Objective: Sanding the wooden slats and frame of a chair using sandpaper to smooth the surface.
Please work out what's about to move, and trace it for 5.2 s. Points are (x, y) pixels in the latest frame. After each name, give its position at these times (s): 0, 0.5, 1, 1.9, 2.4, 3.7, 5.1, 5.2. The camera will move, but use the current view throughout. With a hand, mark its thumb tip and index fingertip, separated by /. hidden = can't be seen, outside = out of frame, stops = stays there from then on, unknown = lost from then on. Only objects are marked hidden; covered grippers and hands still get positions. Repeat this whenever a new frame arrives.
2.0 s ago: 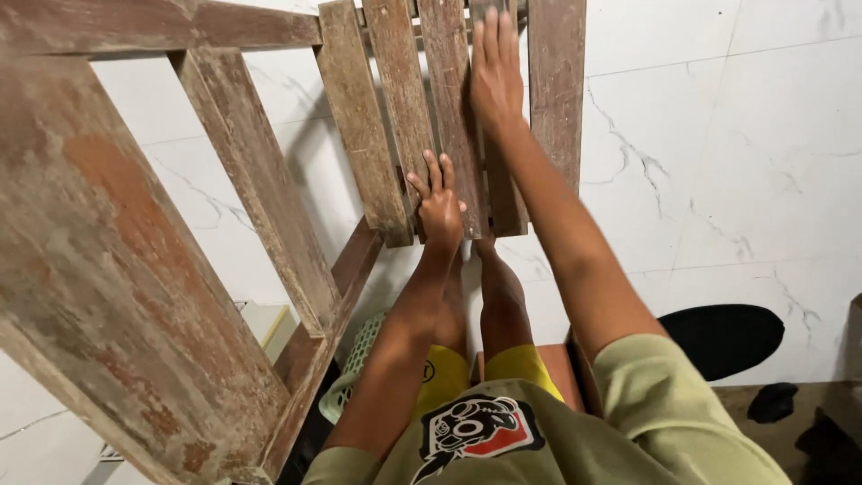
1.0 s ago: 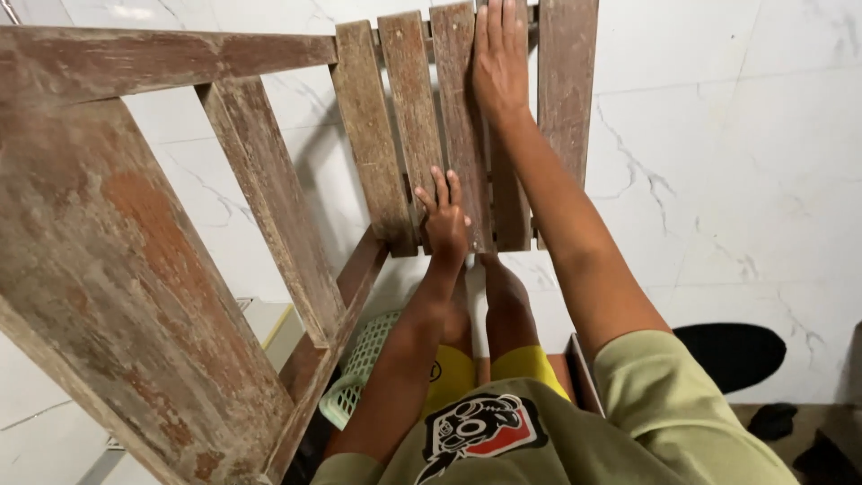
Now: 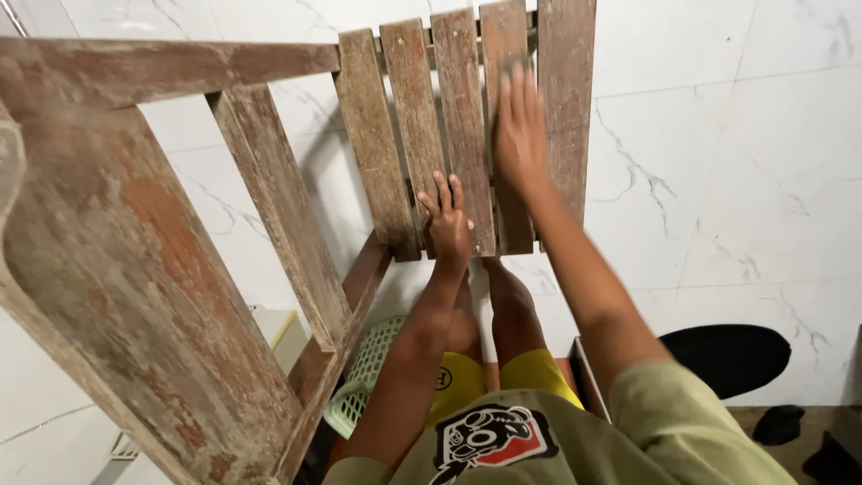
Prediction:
wooden slatted chair: (366, 155) (364, 150) (372, 148) (369, 154) (371, 157) (387, 156) (374, 154) (374, 155)
folded sandpaper: (515, 73) (514, 58) (523, 179) (505, 202) (569, 217) (591, 106) (570, 3) (571, 12)
left hand: (464, 216)/(453, 174) (465, 216)/(454, 174) (474, 225)/(458, 175) (471, 220)/(456, 176) (471, 221)/(457, 175) (536, 224)/(506, 169) (523, 217)/(496, 168) (525, 217)/(496, 167)
right hand: (526, 119)/(506, 61) (530, 111)/(508, 56) (516, 206)/(505, 176) (494, 237)/(494, 211) (550, 250)/(558, 223) (582, 143)/(574, 105) (570, 47)/outside (574, 62)/(553, 17)

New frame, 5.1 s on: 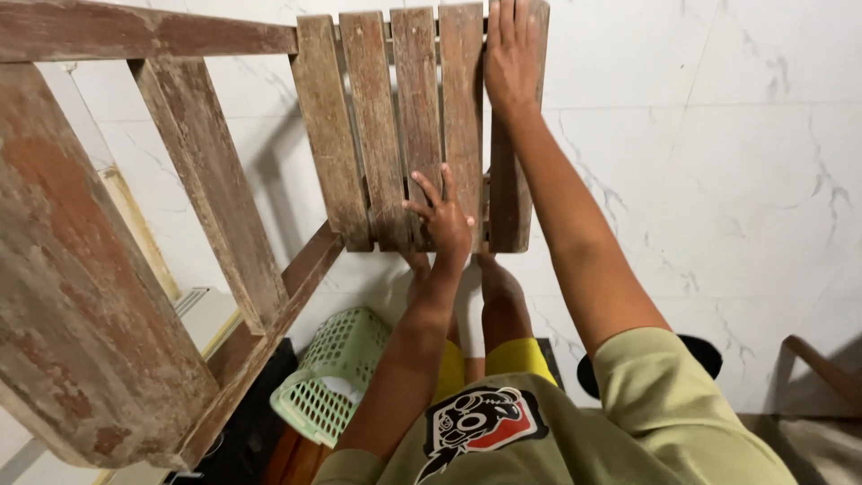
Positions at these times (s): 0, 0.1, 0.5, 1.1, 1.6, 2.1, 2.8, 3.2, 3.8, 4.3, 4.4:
folded sandpaper: (516, 13) (516, 22) (525, 31) (537, 7) (537, 12) (515, 227) (498, 176) (512, 226) (511, 250) (597, 327) (609, 338)
left hand: (469, 217)/(442, 166) (470, 217)/(442, 166) (468, 216)/(442, 164) (474, 217)/(443, 164) (479, 222)/(449, 166) (476, 224)/(448, 169) (449, 232)/(444, 183) (423, 303)/(428, 275) (400, 341)/(408, 319) (380, 350)/(377, 326) (374, 366)/(366, 342)
right hand: (516, 55)/(496, 5) (519, 70)/(499, 24) (529, 72)/(512, 27) (540, 64)/(525, 15) (531, 61)/(522, 19) (502, 251)/(501, 222) (486, 214)/(485, 185) (499, 256)/(502, 230) (506, 266)/(501, 246) (592, 341)/(584, 318) (607, 351)/(602, 333)

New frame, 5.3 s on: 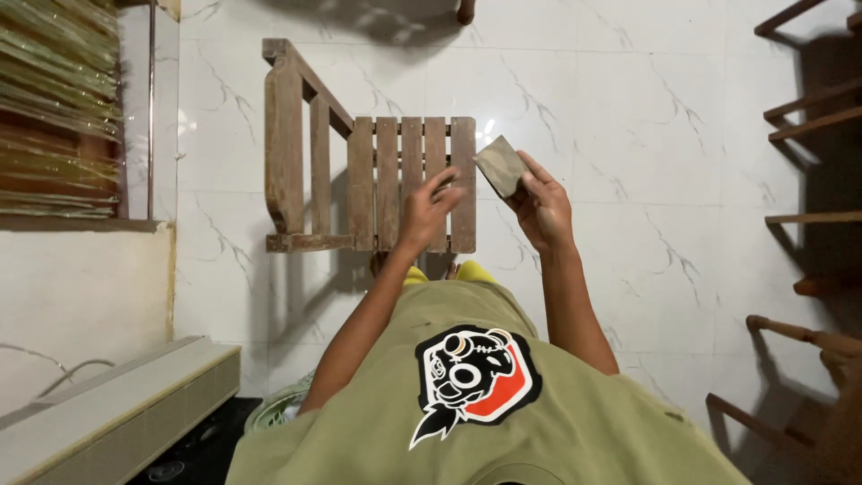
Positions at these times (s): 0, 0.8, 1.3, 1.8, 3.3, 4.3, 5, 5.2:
folded sandpaper: (501, 166) (439, 173) (446, 171) (421, 171) (443, 186) (501, 221) (361, 231) (319, 201)
left hand: (462, 191)/(452, 169) (439, 182)/(427, 150) (434, 175)/(425, 151) (424, 170)/(423, 154) (436, 182)/(440, 177) (315, 198)/(318, 188) (275, 180)/(246, 159) (277, 180)/(248, 157)
right hand: (528, 175)/(523, 152) (435, 209)/(453, 175) (460, 196)/(452, 175) (434, 198)/(435, 168) (444, 205)/(457, 178) (500, 228)/(498, 208) (370, 233)/(368, 218) (319, 205)/(317, 189)

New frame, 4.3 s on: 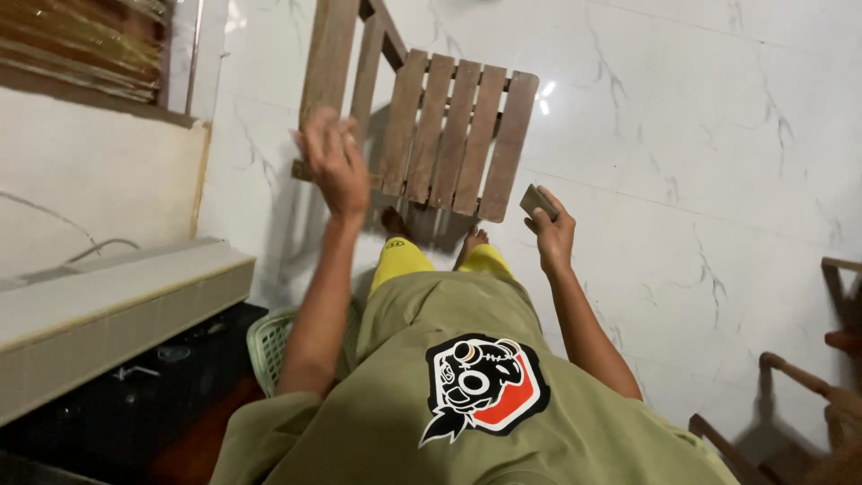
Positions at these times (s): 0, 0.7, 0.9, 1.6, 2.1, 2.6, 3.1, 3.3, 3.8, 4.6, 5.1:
wooden slatted chair: (396, 124) (375, 116) (373, 111) (372, 102) (375, 91) (371, 92) (371, 90) (372, 90) (375, 86) (374, 91) (375, 93)
folded sandpaper: (539, 203) (389, 180) (352, 138) (341, 136) (349, 78) (344, 126) (347, 110) (362, 37) (361, 57) (348, 105) (350, 113)
left hand: (347, 135)/(352, 125) (310, 105)/(283, 75) (311, 106)/(285, 73) (306, 98)/(282, 65) (305, 91)/(285, 61) (304, 91)/(285, 65) (303, 89)/(284, 62) (304, 88)/(285, 61) (306, 93)/(289, 66) stops
right hand: (535, 211)/(539, 188) (397, 183)/(399, 167) (351, 142)/(352, 124) (335, 141)/(337, 124) (341, 81)/(352, 67) (341, 128)/(360, 104) (341, 109)/(362, 90) (350, 51)/(366, 37) (352, 69)/(368, 53) (339, 101)/(357, 88) (343, 115)/(360, 96)

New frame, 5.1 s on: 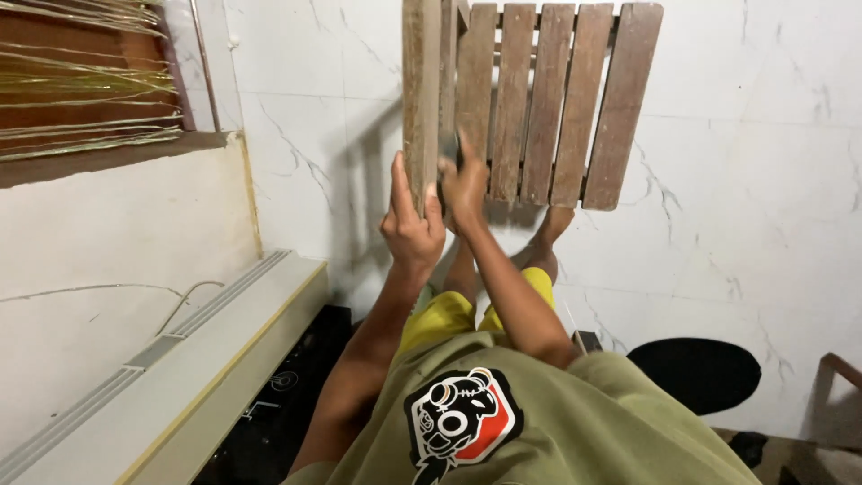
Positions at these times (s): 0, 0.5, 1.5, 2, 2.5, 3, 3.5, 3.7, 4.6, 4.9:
wooden slatted chair: (471, 102) (467, 119) (478, 100) (485, 109) (494, 113) (492, 95) (437, 76) (431, 74) (426, 77) (420, 84)
folded sandpaper: (453, 148) (457, 85) (449, 16) (450, 62) (452, 31) (438, 140) (410, 65) (405, 96) (402, 91) (406, 153)
left hand: (430, 185)/(401, 154) (431, 191)/(399, 162) (420, 196)/(398, 158) (422, 198)/(403, 154) (422, 200)/(405, 155) (396, 185)/(367, 155) (330, 186)/(303, 158) (322, 185)/(297, 155) stops
right hand: (443, 154)/(462, 123) (449, 101)/(458, 74) (446, 45)/(460, 13) (438, 86)/(454, 52) (440, 56)/(461, 24) (430, 143)/(447, 121) (401, 70)/(415, 53) (396, 92)/(408, 78) (395, 89)/(406, 80) (398, 150)/(412, 139)

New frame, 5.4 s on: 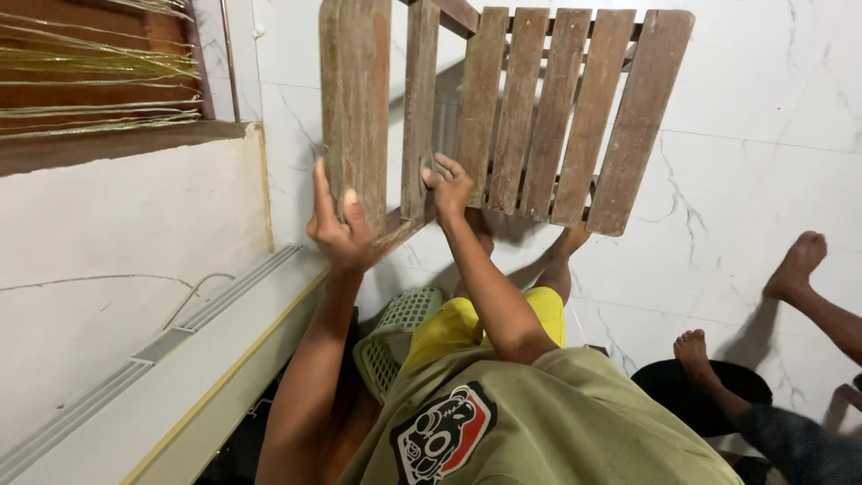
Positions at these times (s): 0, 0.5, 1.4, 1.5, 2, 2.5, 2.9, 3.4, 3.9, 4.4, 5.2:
wooden slatted chair: (474, 110) (460, 132) (498, 129) (506, 131) (528, 155) (546, 135) (523, 136) (536, 133) (531, 143) (535, 149) (552, 140)
folded sandpaper: (431, 167) (446, 204) (462, 159) (474, 118) (490, 124) (505, 82) (505, 46) (507, 57) (510, 60) (504, 96) (503, 102)
left hand: (348, 198)/(321, 166) (373, 202)/(345, 171) (419, 208)/(394, 172) (422, 209)/(396, 173) (468, 222)/(443, 185) (473, 222)/(449, 186) (475, 221)/(449, 189) (476, 221)/(450, 190) (478, 222)/(452, 181) (459, 228)/(455, 184) (463, 209)/(451, 163)
right hand: (424, 167)/(440, 152) (441, 197)/(454, 185) (460, 168)/(470, 141) (469, 135)/(477, 109) (483, 142)/(499, 112) (504, 100)/(502, 90) (498, 67)/(508, 48) (493, 75)/(505, 56) (489, 79)/(505, 63) (490, 107)/(502, 88) (507, 134)/(500, 98)

